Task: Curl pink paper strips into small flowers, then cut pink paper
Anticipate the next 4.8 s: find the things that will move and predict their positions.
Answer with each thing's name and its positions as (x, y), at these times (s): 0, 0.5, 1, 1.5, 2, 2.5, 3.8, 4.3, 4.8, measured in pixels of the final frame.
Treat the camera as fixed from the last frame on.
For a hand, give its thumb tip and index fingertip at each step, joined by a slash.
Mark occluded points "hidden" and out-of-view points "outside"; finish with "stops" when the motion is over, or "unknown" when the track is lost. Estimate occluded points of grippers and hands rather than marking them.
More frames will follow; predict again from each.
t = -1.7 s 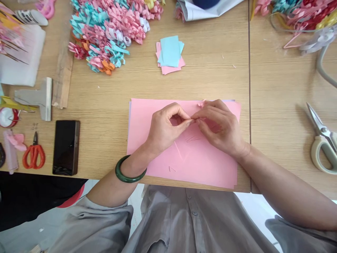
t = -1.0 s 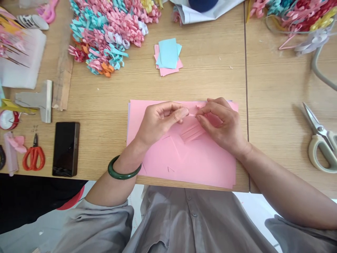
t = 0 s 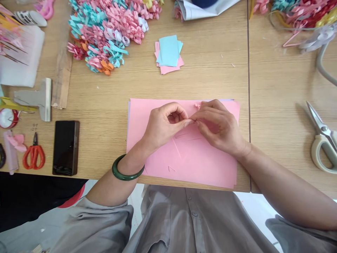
fringed pink paper piece: (195, 124) (190, 126) (201, 127) (199, 128) (188, 130) (180, 122) (177, 120) (177, 119) (176, 122)
left hand: (195, 121)/(186, 121) (196, 126)/(193, 116) (198, 117)/(200, 121) (200, 117)/(197, 122) (190, 114)/(191, 116) (176, 110)/(177, 115) (175, 115)/(175, 117) (177, 114)/(177, 116) (173, 111)/(173, 115)
right hand: (197, 121)/(189, 124) (190, 127)/(187, 130) (201, 114)/(199, 119) (201, 111)/(196, 111) (193, 123)/(189, 121) (184, 116)/(182, 120) (177, 117)/(176, 116) stops

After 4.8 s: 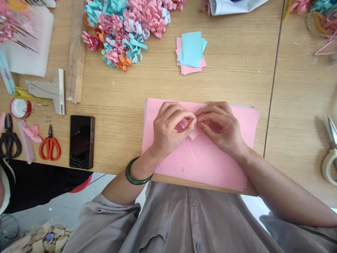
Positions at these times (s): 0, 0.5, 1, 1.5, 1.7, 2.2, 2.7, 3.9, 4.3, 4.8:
left hand: (193, 117)/(194, 121) (196, 118)/(194, 121) (195, 119)/(198, 121) (195, 120)/(194, 122) (194, 122)/(193, 124) (198, 118)/(198, 122) (201, 121)/(200, 126) stops
right hand: (197, 122)/(195, 124) (197, 120)/(196, 123) (197, 121)/(196, 124) (199, 122)/(196, 123) (195, 125)/(195, 124) (204, 118)/(201, 120) (201, 123)/(196, 123) (202, 121)/(200, 122) (199, 123)/(200, 123) (201, 121)/(203, 124)

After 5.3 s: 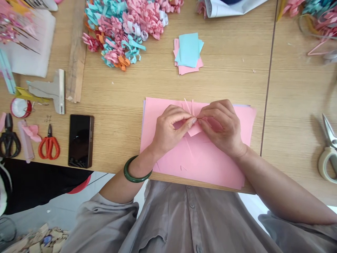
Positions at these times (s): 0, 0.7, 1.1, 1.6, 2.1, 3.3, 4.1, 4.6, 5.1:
fringed pink paper piece: (195, 125) (195, 127) (196, 126) (193, 124) (194, 118) (189, 113) (192, 109) (190, 108) (194, 116)
left hand: (198, 119)/(196, 122) (199, 120)/(195, 125) (196, 122)/(196, 123) (195, 119)/(199, 119) (195, 120)/(199, 119) (201, 122)/(195, 126) (201, 122)/(198, 126) (200, 122)/(199, 122) (200, 127)/(196, 131)

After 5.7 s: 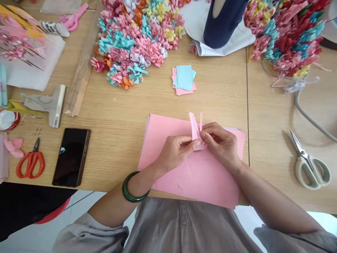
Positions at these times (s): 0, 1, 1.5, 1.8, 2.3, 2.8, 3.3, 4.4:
fringed pink paper piece: (196, 133) (198, 136) (197, 146) (196, 152) (196, 149) (188, 148) stops
left hand: (202, 143)/(196, 151) (189, 168)/(180, 141) (187, 162)/(180, 140) (182, 151)/(184, 140) (190, 147)/(188, 147) (187, 146)/(188, 148) (185, 145)/(188, 145) (188, 147)/(190, 145)
right hand: (201, 133)/(200, 138) (204, 130)/(202, 136) (199, 140)/(199, 144) (200, 147)/(203, 149) (202, 135)/(196, 136) (189, 143)/(190, 143) (192, 141)/(192, 143) (189, 143)/(192, 145)

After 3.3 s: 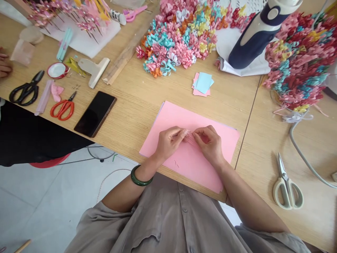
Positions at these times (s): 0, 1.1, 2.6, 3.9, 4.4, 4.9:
fringed pink paper piece: (191, 137) (191, 137) (195, 137) (198, 136) (196, 138) (195, 136)
left hand: (188, 132)/(191, 134) (190, 135)/(192, 135) (193, 133)/(196, 133) (194, 131)/(197, 132) (195, 136)/(195, 135) (195, 132)/(196, 134)

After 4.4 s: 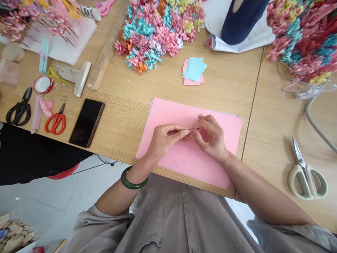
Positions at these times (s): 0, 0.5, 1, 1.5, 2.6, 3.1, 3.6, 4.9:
fringed pink paper piece: (192, 134) (190, 132) (189, 133) (189, 132) (188, 131) (186, 131) (187, 128) (188, 133)
left hand: (190, 132)/(190, 131) (188, 128)/(192, 129) (188, 129)/(187, 131) (187, 128)/(189, 130) (186, 130)/(186, 130) (187, 130)/(181, 132) (183, 122)/(187, 121) (190, 132)/(185, 132)
right hand: (193, 130)/(193, 134) (193, 129)/(193, 134) (190, 130)/(190, 132) (191, 129)/(190, 133) (189, 130)/(186, 129) (189, 130)/(186, 130) (192, 126)/(192, 129) (188, 132)/(189, 133)

